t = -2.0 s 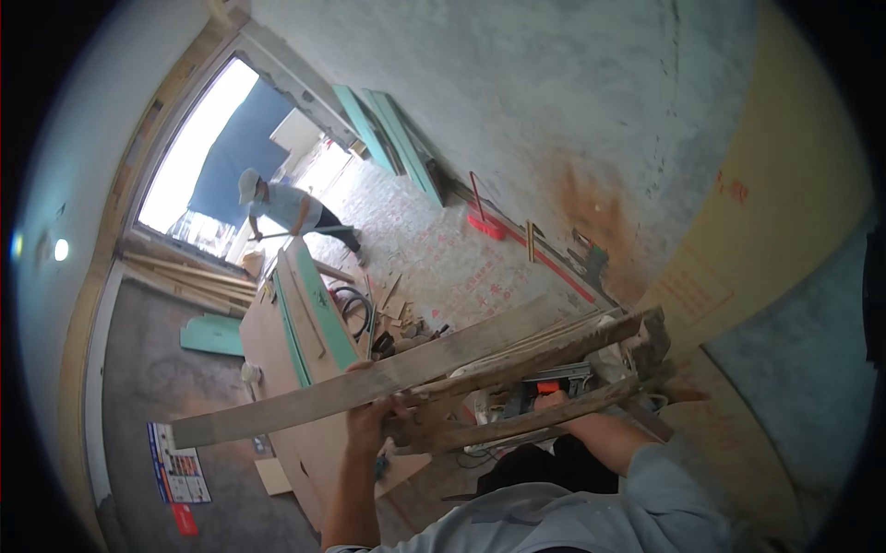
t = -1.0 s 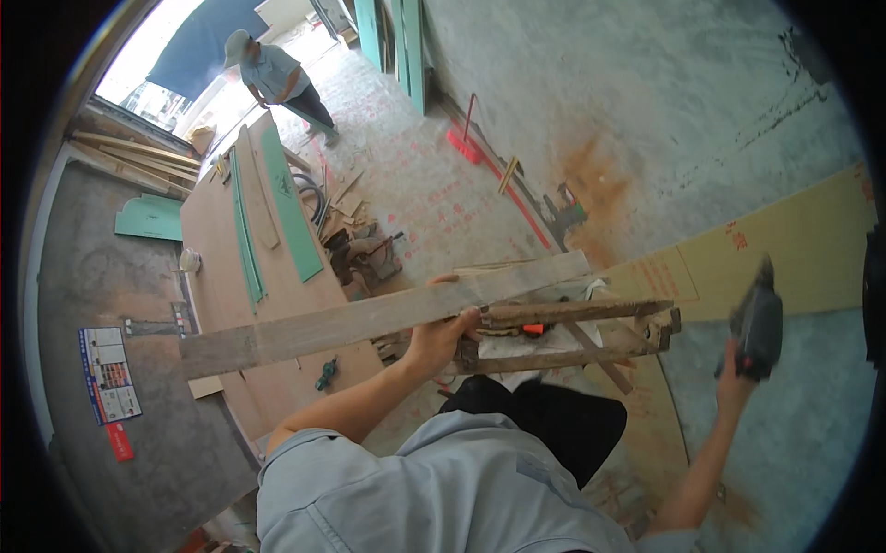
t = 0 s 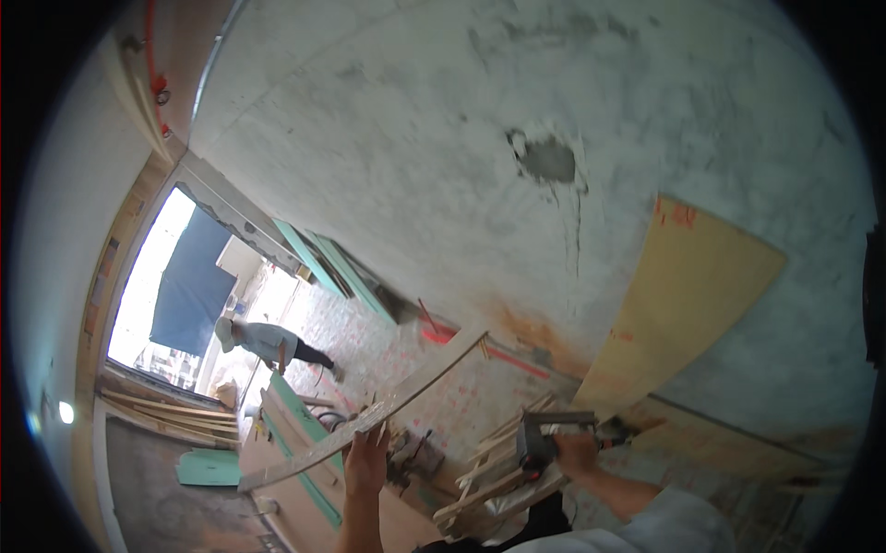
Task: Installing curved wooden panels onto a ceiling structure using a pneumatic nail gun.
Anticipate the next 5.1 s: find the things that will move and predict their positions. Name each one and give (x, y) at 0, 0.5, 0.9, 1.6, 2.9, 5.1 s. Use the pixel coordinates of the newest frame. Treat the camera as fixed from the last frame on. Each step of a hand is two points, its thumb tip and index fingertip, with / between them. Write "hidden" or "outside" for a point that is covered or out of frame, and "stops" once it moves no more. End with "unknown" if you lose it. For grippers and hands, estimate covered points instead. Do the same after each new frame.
long thin plywood strip: (368, 419) (437, 385) outside hidden hidden hidden
dark gray pneumatic nail gun: (543, 440) (559, 431) (635, 471) outside hidden hidden
left hand: (357, 436)/(358, 418) (400, 418)/(396, 346) outside unknown
right hand: (556, 449)/(557, 443) (568, 437)/(568, 427) (644, 490)/(651, 485) outside unknown

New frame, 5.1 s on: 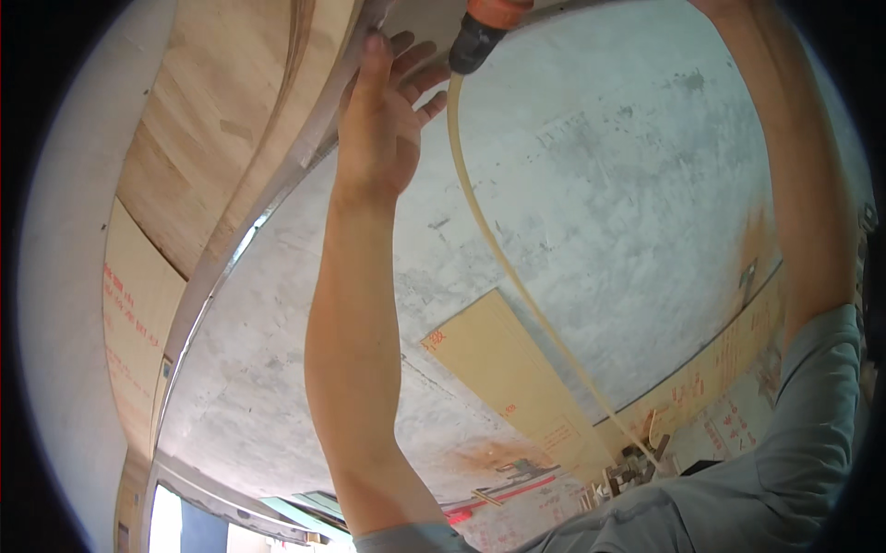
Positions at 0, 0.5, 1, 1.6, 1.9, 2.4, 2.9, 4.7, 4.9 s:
long thin plywood strip: (353, 58) outside hidden outside (430, 7) outside outside (186, 54) (74, 178)
left hand: (367, 45)/(415, 42) (360, 50)/(395, 48) (407, 227)/(331, 164) unknown

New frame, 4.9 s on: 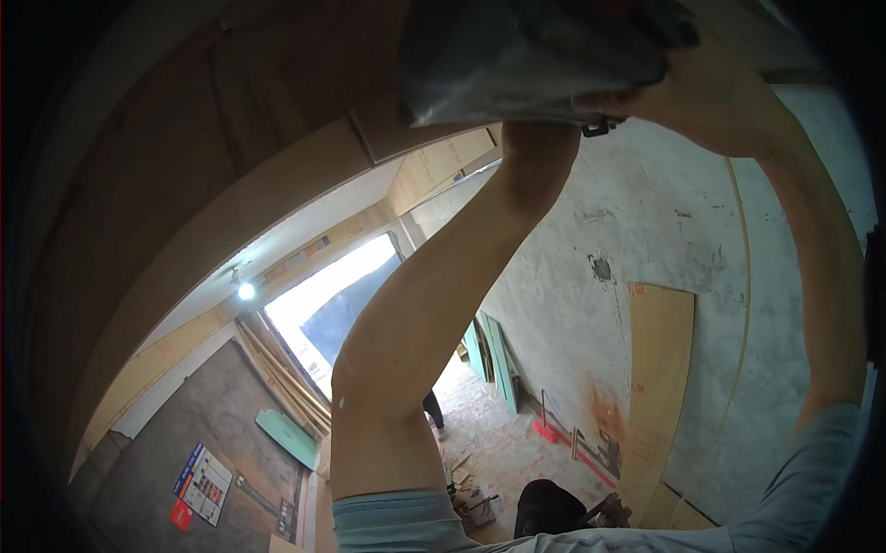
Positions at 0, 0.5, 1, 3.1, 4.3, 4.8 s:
long thin plywood strip: (436, 131) (472, 125) (476, 114) (483, 111) (552, 97) (529, 94)
dark gray pneumatic nail gun: (533, 62) (484, 60) (455, 52) (475, 41) (758, 199) (667, 152)
left hand: (560, 101)/(556, 72) (557, 111)/(556, 95) (556, 106)/(551, 95) (561, 118)/(555, 91) (540, 114)/(537, 100) (497, 113)/(517, 83)
right hand: (585, 107)/(565, 64) (549, 74)/(556, 51) (518, 77)/(523, 47) (554, 71)/(568, 57) (736, 247)/(751, 214) (668, 158)/(677, 170)

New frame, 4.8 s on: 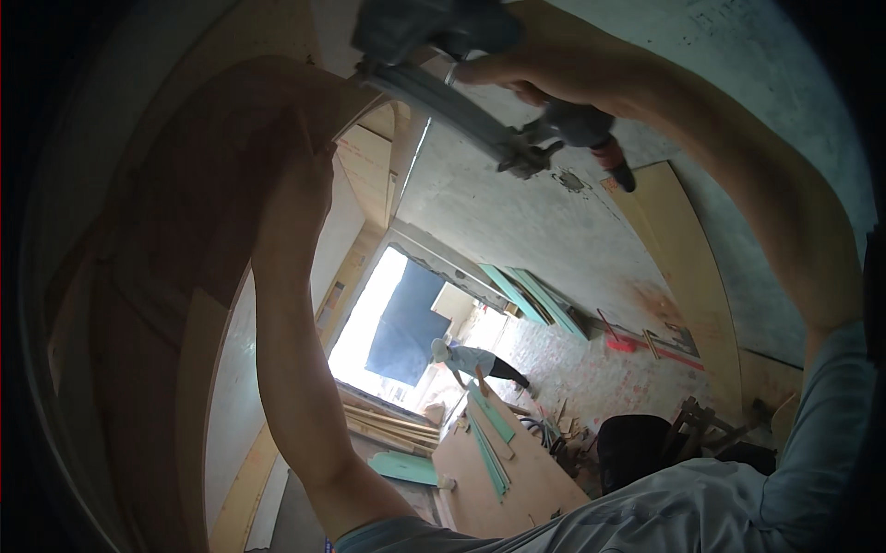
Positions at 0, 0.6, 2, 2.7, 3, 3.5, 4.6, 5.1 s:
long thin plywood strip: (325, 118) (331, 110) (317, 123) (322, 120) (315, 145) (322, 135) (326, 115) (323, 111)
dark gray pneumatic nail gun: (464, 69) (513, 56) (458, 78) (410, 26) (339, 64) (292, 85) (428, 9) (476, 56)
left hand: (314, 157)/(306, 120) (308, 145)/(310, 119) (387, 100)/(384, 97) (388, 95)/(384, 95) (393, 94)/(393, 95) (394, 88)/(394, 89) (389, 92)/(384, 92) (365, 91)/(367, 80)
right hand: (468, 77)/(494, 77) (484, 37)/(495, 38) (453, 97)/(463, 92) (425, 26)/(445, 10) (389, 54)/(380, 23) (332, 83)/(329, 41) (428, 25)/outside (464, 56)/(484, 53)

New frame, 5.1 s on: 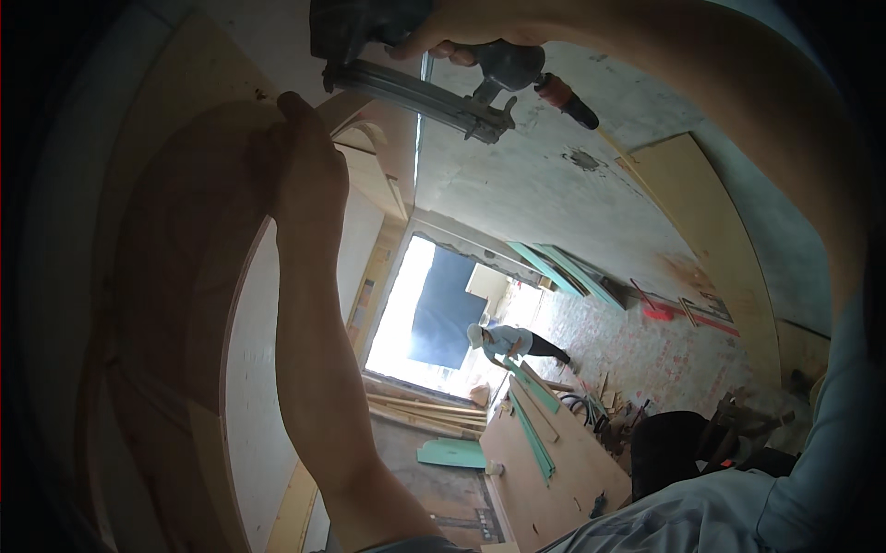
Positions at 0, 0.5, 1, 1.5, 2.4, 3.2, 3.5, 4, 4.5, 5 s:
long thin plywood strip: (263, 173) (276, 169) (311, 127) (326, 115) (324, 118) (324, 110) (285, 136) (281, 125) stops
dark gray pneumatic nail gun: (415, 58) (395, 72) (400, 59) (352, 61) (319, 98) (367, 50) (478, 41) (484, 51) (401, 71) (404, 70)
left hand: (305, 133)/(300, 122) (317, 133)/(315, 138) (346, 125)/(342, 121) (331, 132)/(317, 119) (321, 90)/(338, 59) (352, 125)/(334, 109) (360, 125)/(346, 119) (386, 116)/(376, 114) (367, 75)/(373, 64) (343, 86)/(365, 63)
right hand: (399, 62)/(424, 52) (381, 85)/(402, 68) (396, 71)/(419, 59) (339, 45)/(362, 19) (326, 95)/(350, 68) (375, 45)/(404, 30) (478, 39)/(507, 36) (487, 48)/(514, 43) (400, 65)/(418, 56) (400, 67)/(415, 58)

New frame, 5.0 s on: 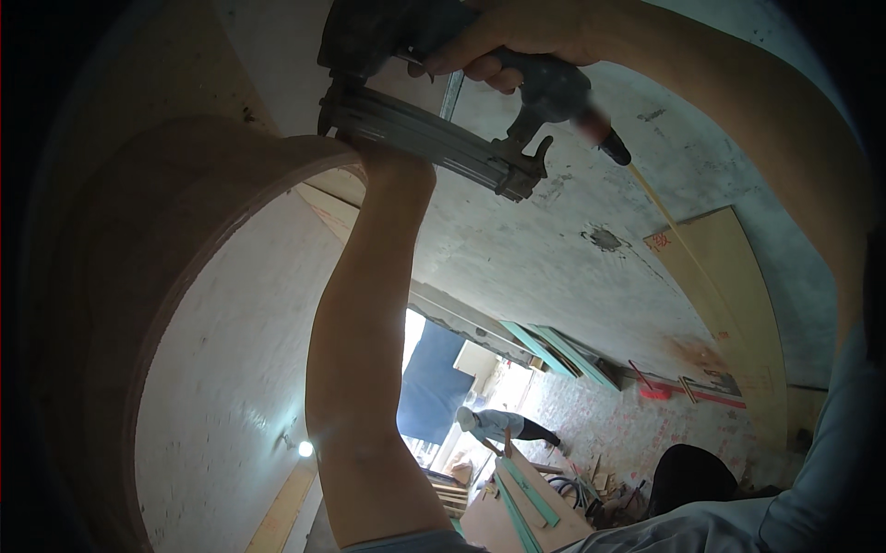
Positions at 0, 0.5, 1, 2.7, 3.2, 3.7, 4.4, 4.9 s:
long thin plywood strip: (277, 159) (283, 162) (289, 164) (358, 224) (357, 233) (355, 242) stops
dark gray pneumatic nail gun: (432, 83) (422, 75) (467, 73) hidden hidden hidden (785, 526) (789, 498)
left hand: (346, 116)/(377, 93) (417, 95)/(412, 90) (410, 115)/(391, 105) (405, 167)/(382, 157) unknown
right hand: (427, 76)/(450, 68) (422, 80)/(444, 70) (457, 69)/(476, 78) unknown

